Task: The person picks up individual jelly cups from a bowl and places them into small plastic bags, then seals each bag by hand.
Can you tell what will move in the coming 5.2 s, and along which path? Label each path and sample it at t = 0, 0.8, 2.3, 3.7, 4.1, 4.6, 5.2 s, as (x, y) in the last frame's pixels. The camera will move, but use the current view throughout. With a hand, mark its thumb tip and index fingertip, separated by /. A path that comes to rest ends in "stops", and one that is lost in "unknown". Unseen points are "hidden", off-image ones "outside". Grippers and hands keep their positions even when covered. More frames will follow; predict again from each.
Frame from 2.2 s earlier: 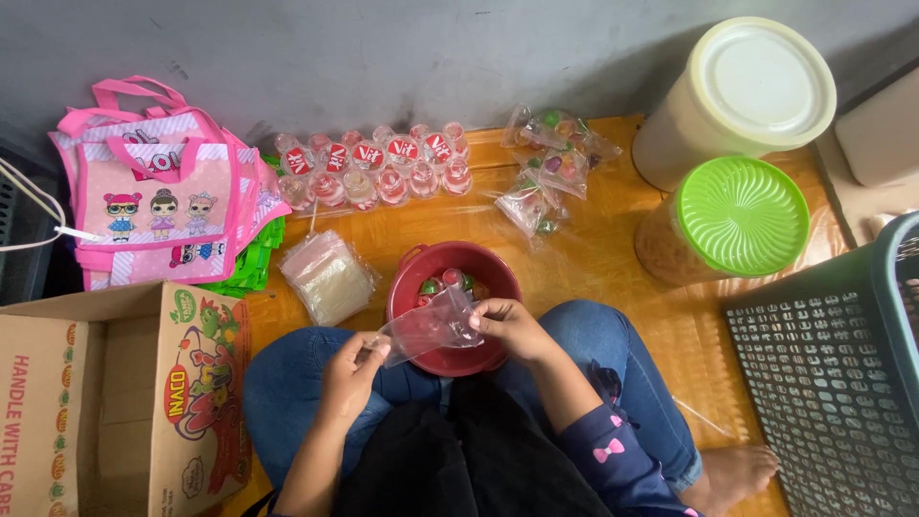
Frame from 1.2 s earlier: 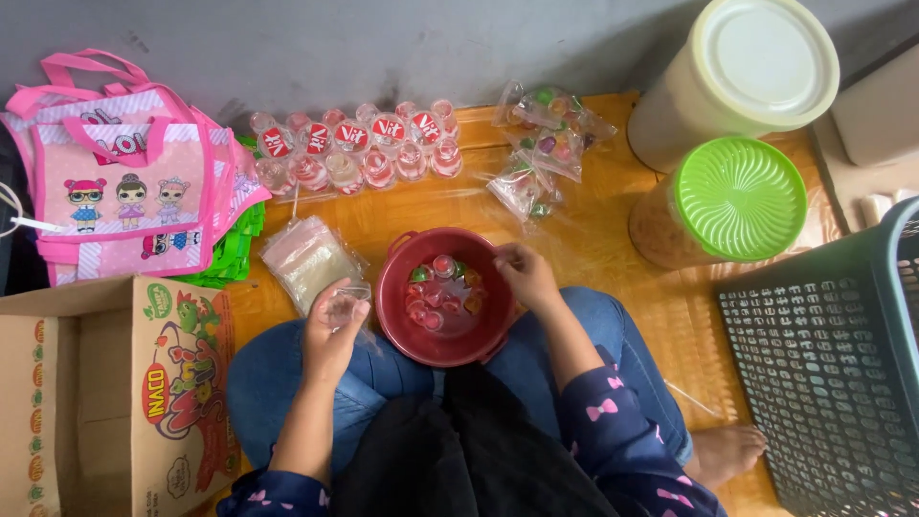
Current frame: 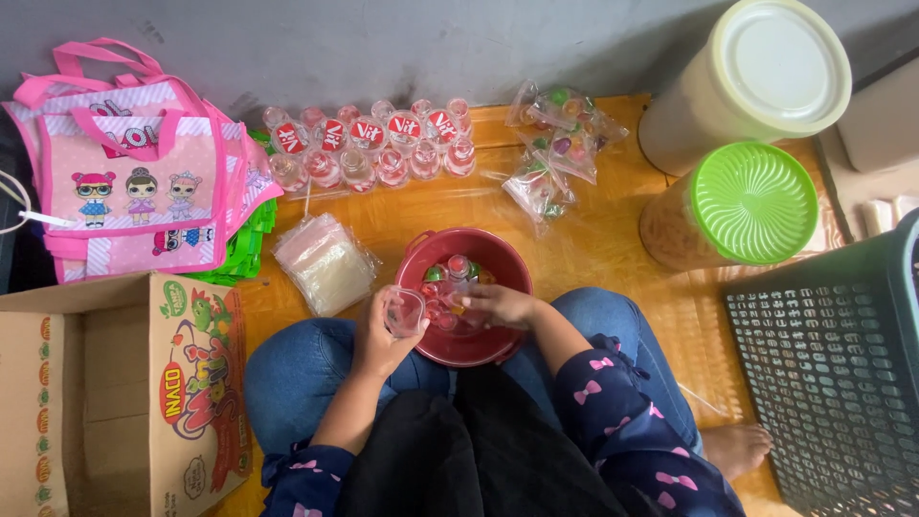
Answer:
small clear zip bag: (404, 312) (402, 311) (410, 309) (390, 305) (377, 299) (382, 299) (395, 311)
orange jelly cup: (457, 303) hidden (430, 292) hidden hidden hidden hidden
green jelly cup: (435, 273) (435, 273) (435, 273) (435, 273) (418, 302) (419, 310) (393, 317)
left hand: (428, 323)/(399, 290) (426, 321)/(398, 290) (429, 322)/(402, 287) (420, 319)/(391, 283) (406, 309)/(375, 274) (408, 312)/(377, 275) (424, 327)/(397, 286)
right hand: (459, 299)/(453, 298) (495, 279)/(479, 262) (427, 309)/(432, 272) (434, 265)/(431, 261) (411, 311)/(416, 301) (406, 326)/(408, 309) (424, 264)/(415, 256)

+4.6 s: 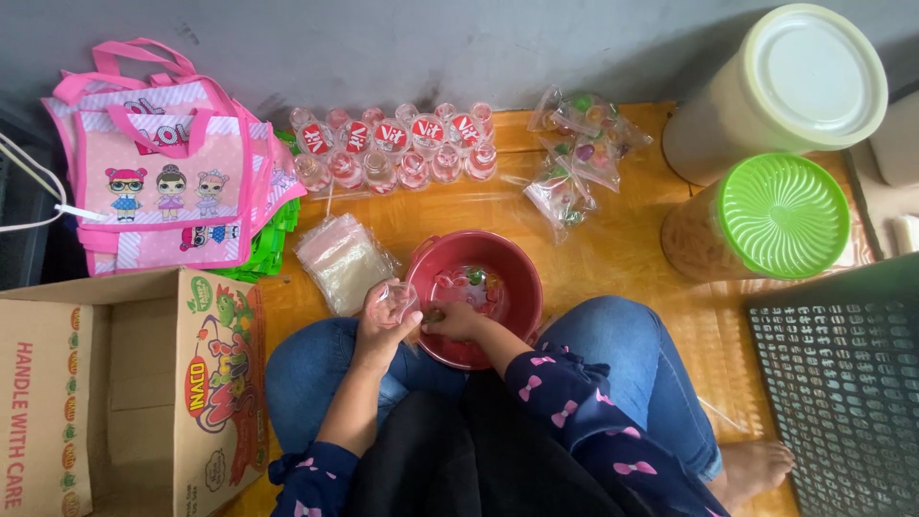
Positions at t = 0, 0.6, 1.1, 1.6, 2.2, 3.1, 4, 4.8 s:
small clear zip bag: (398, 303) (411, 313) (403, 309) (420, 322) (435, 337) (444, 368) (460, 378) (471, 377)
green jelly cup: (434, 314) (409, 321) (400, 320) (417, 338) (443, 367) (440, 397) hidden (482, 396)
red jelly cup: hidden (439, 301) (441, 310) (426, 335) (450, 343) (464, 388) hidden (498, 392)
left hand: (424, 317)/(394, 279) (439, 332)/(414, 290) (427, 327)/(402, 286) (439, 345)/(417, 298) (453, 359)/(429, 321) (428, 370)/(441, 361) (462, 381)/(468, 378) (461, 370)/(474, 371)
right hand: (420, 330)/(422, 313) (441, 270)/(433, 261) (441, 303)/(440, 292) (413, 345)/(413, 333) (466, 323)/(466, 326) (489, 372)/(497, 378) (470, 391)/(476, 387) (519, 374)/(521, 375)

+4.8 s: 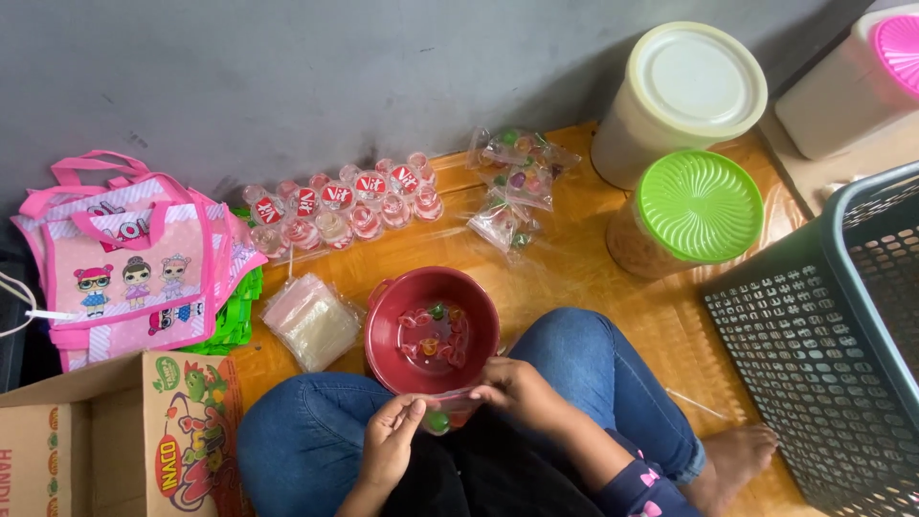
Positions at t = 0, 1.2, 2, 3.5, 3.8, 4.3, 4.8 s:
small clear zip bag: (445, 409) (520, 188) stops
small clear zip bag: hidden hidden hidden (394, 352) (440, 331) (442, 375) (425, 369)
left hand: (421, 402)/(436, 401) (329, 342)/(321, 344) (331, 338)/(329, 343) (279, 360)/(280, 355) (275, 330)/(261, 335) (405, 364)/(439, 331) (378, 359)/(389, 380)
right hand: (470, 395)/(476, 396) (494, 335)/(494, 333) (495, 336)/(496, 333) (410, 333)/(417, 339) (449, 316)/(453, 320) (443, 333)/(448, 349) (446, 344)/(454, 370)

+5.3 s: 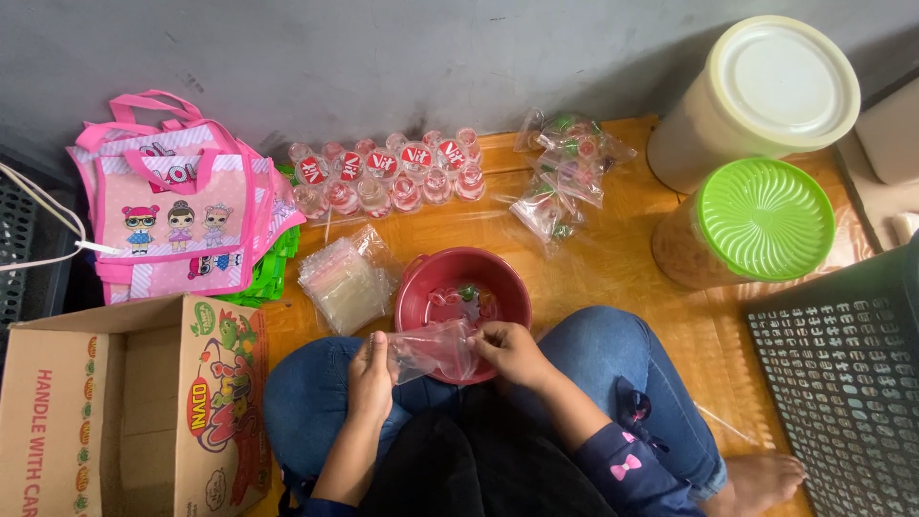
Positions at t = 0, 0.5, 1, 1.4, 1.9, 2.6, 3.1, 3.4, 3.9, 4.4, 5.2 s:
small clear zip bag: (432, 352) (463, 377) (385, 326) (367, 323) (398, 329) (404, 334) (394, 328) (395, 327) (412, 340) (420, 351) (456, 363)
red jelly cup: hidden hidden hidden hidden hidden hidden (439, 334) (443, 343) (411, 347) hidden hidden
green jelly cup: (468, 293) (468, 293) (468, 293) (468, 293) (468, 293) (471, 295) (465, 299) (461, 302) (454, 307) (452, 336) (449, 394)
orange jelly cup: (454, 324) (454, 324) (454, 324) (454, 324) (454, 324) (454, 324) hidden hidden hidden (423, 354) (464, 385)
left hand: (378, 329)/(396, 345) (484, 438)/(467, 331) (410, 334)/(379, 302) (396, 326)/(351, 300) (425, 338)/(386, 302) (424, 341)/(401, 310) (414, 336)/(388, 306) (413, 337)/(386, 306) (431, 353)/(409, 311) (437, 356)/(418, 322) (461, 367)/(459, 363)
right hand: (469, 341)/(471, 351) (465, 366)/(468, 374) (516, 304)/(511, 300) (480, 347)/(474, 336) (448, 364)/(446, 356) (465, 274)/(460, 258) (456, 336)/(454, 317) (458, 363)/(460, 350) (434, 319)/(434, 305) (421, 330)/(419, 322) (488, 350)/(493, 349)

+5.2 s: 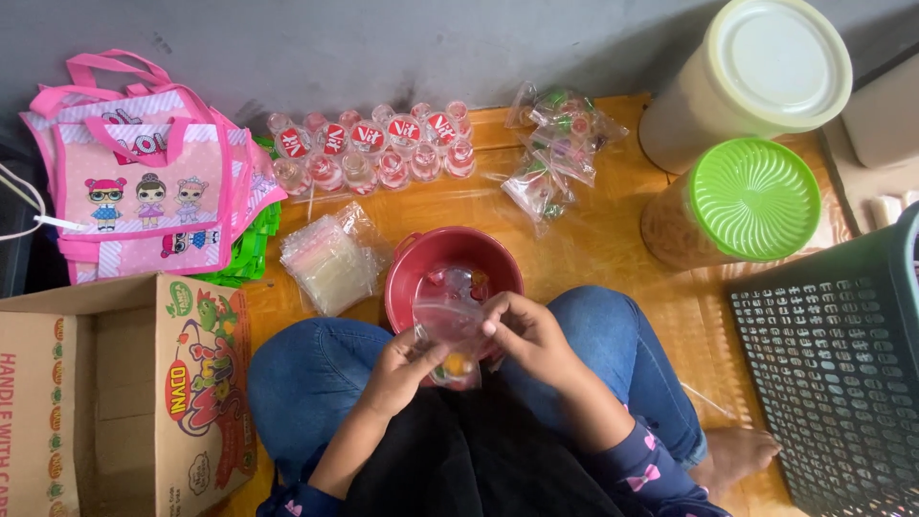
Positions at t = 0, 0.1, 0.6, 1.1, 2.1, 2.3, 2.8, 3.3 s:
small clear zip bag: (449, 340) (455, 325) (473, 334) (464, 344) (466, 353) (471, 354) (473, 349) (545, 235)
orange jelly cup: (455, 363) (462, 350) (472, 344) (475, 356) hidden hidden hidden (553, 233)
left hand: (454, 344)/(453, 341) (463, 326)/(464, 323) (455, 338)/(469, 318) (430, 336)/(437, 325) (455, 353)/(458, 351) (462, 354)/(467, 350) (446, 343)/(451, 342) (430, 331)/(440, 321)
right hand: (482, 327)/(486, 326) (486, 327)/(487, 290) (496, 328)/(495, 324) (497, 331)/(501, 333) (471, 357)/(473, 348) (470, 351)/(474, 352) (495, 351)/(505, 350) (551, 212)/(568, 222)

